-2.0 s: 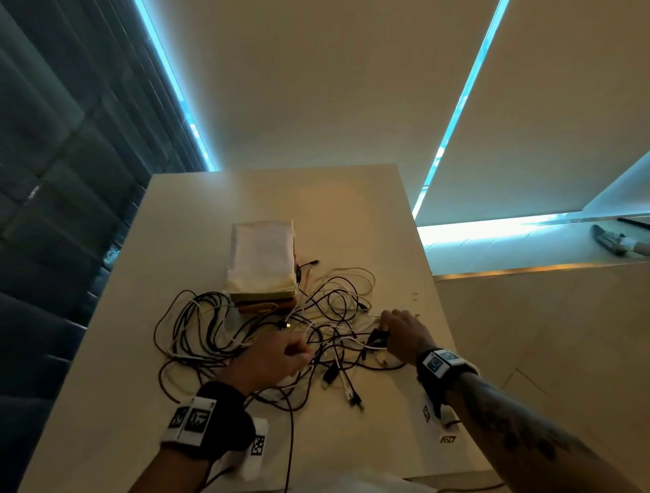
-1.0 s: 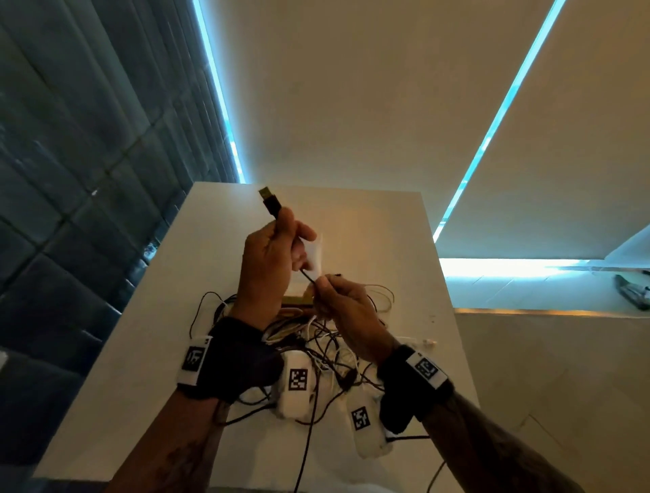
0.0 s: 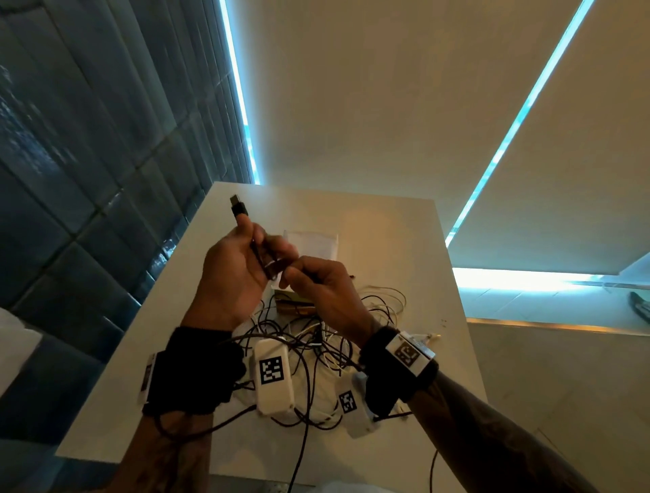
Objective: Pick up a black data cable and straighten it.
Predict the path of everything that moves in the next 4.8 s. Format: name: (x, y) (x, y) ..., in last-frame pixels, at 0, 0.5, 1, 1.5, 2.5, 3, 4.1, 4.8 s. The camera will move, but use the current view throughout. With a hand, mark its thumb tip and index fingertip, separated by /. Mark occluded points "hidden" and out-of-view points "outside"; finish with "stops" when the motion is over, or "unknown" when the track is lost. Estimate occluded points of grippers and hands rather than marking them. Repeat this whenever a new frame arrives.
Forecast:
black USB data cable: (270, 272) (263, 273) (256, 261) (259, 275) (251, 270) (248, 268) (239, 245) (238, 251)
left hand: (243, 216)/(260, 240) (221, 179)/(233, 209) (238, 227)/(256, 247) (225, 188)/(235, 216) (214, 203)/(226, 229) (206, 193)/(209, 212) (194, 188)/(201, 201) (224, 224)/(237, 238)
right hand: (291, 268)/(285, 282) (309, 307)/(306, 320) (282, 250)/(280, 258) (298, 305)/(296, 317) (270, 284)/(262, 299) (291, 308)/(289, 322) (275, 291)/(272, 307) (273, 239)/(266, 249)

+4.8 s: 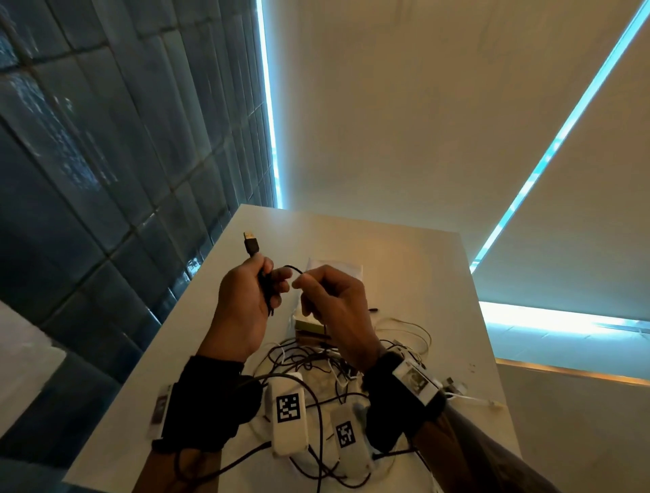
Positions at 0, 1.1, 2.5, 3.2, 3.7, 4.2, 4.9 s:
black USB data cable: (270, 285) (260, 290) (241, 285) (271, 272) (272, 276) (274, 293) (280, 295)
left hand: (258, 256)/(270, 273) (238, 237)/(246, 259) (211, 228)/(217, 247) (248, 239)/(251, 254) (251, 227)/(251, 249) (266, 267)/(271, 282) (265, 255)/(267, 275)
right hand: (306, 275)/(298, 284) (318, 313)/(312, 323) (321, 320)/(318, 332) (295, 304)/(288, 317) (317, 344)/(317, 358) (310, 281)/(304, 289) (299, 332)/(294, 346)

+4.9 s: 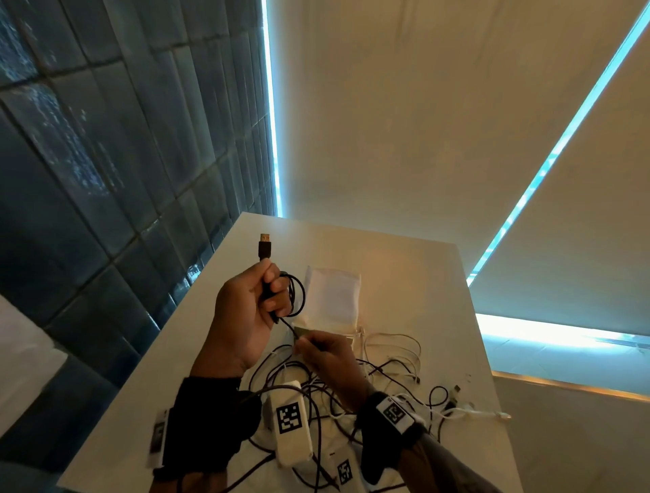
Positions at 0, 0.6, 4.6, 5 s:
black USB data cable: (281, 301) (253, 307) hidden (373, 344)
left hand: (267, 261)/(269, 281) (239, 263)/(242, 279) unknown
right hand: (298, 338)/(293, 352) (313, 324)/(310, 335) unknown

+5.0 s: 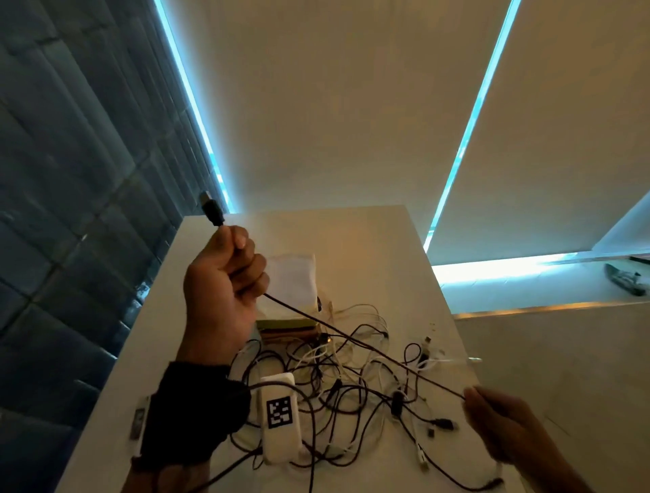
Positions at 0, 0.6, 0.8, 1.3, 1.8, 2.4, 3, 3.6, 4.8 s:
black USB data cable: (315, 319) (291, 325) (291, 321) (280, 322) (282, 324) (266, 328) (246, 307) (200, 325) (146, 350)
black USB data cable: (416, 416) (416, 416) (416, 416) (415, 411) (348, 321) (290, 293) (265, 294) (241, 314) (199, 323)
left hand: (230, 231)/(241, 247) (246, 223)/(260, 241) (245, 219)/(262, 239) (241, 232)/(267, 244) (270, 255)/(294, 254) (262, 258)/(287, 264) (208, 223)/(232, 252) (167, 232)/(185, 251) (88, 243)/(97, 267)
right hand: (467, 392)/(465, 426) (493, 452)/(485, 438) (451, 451)/(449, 423) (423, 417)/(433, 416) (354, 292)/(355, 291) (292, 305)/(294, 312) (280, 300)/(279, 317) (286, 320)/(282, 332) (246, 338)/(246, 357)

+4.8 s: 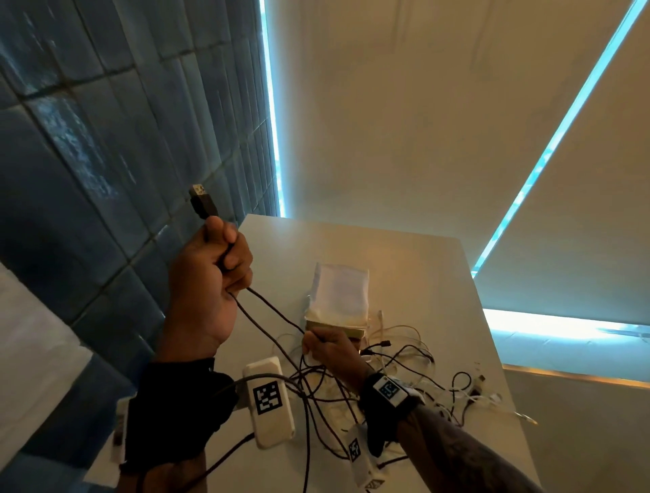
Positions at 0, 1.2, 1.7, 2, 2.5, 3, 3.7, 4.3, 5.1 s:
black USB data cable: (252, 320) (250, 321) (233, 344) (225, 345) (232, 332) (227, 333) (246, 317) (233, 324) (250, 317)
black USB data cable: (274, 310) (264, 313) (247, 297) (224, 267) (249, 311) (257, 308) (245, 291) (256, 308) (242, 281)
left hand: (223, 222)/(232, 242) (227, 233)/(238, 254) (213, 254)/(226, 273) (198, 261)/(211, 273) (211, 252)/(216, 271) (213, 248)/(217, 266) (214, 238)/(226, 256) (211, 239)/(218, 258) (214, 238)/(225, 254)
right hand: (305, 335)/(304, 351) (277, 323)/(279, 341) (265, 299)/(263, 314) (248, 277)/(244, 293) (264, 313)/(264, 327) (290, 321)/(287, 334) (262, 302)/(260, 318) (293, 318)/(289, 330) (265, 293)/(255, 303)

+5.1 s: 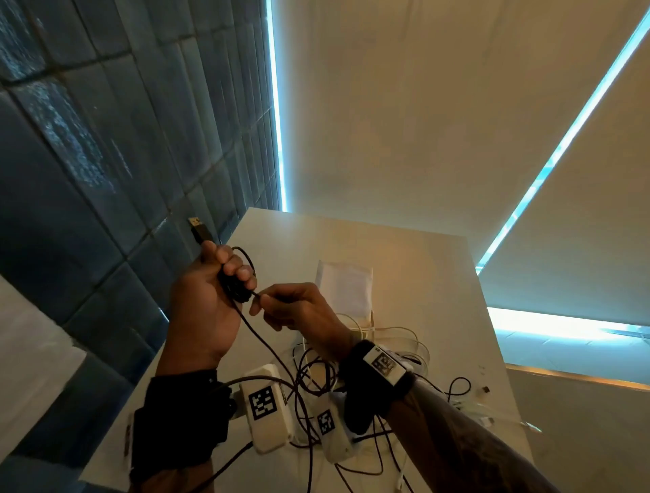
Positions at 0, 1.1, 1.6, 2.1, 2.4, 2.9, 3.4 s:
black USB data cable: (249, 325) (250, 333) (251, 330) (232, 345) (243, 339) (246, 316) (231, 328)
black USB data cable: (242, 285) (237, 282) (251, 277) (235, 289) (232, 286) (236, 266) (222, 274)
left hand: (211, 240)/(223, 258) (216, 255)/(246, 259) (225, 242)/(236, 261) (208, 248)/(220, 271) (211, 255)/(228, 266) (195, 226)/(210, 249) (186, 234)/(203, 257)
right hand: (265, 298)/(254, 308) (262, 281)/(253, 290) (281, 310)/(274, 327) (293, 305)/(289, 317) (247, 266)/(240, 279) (276, 301)/(271, 316) (288, 323)/(282, 338)

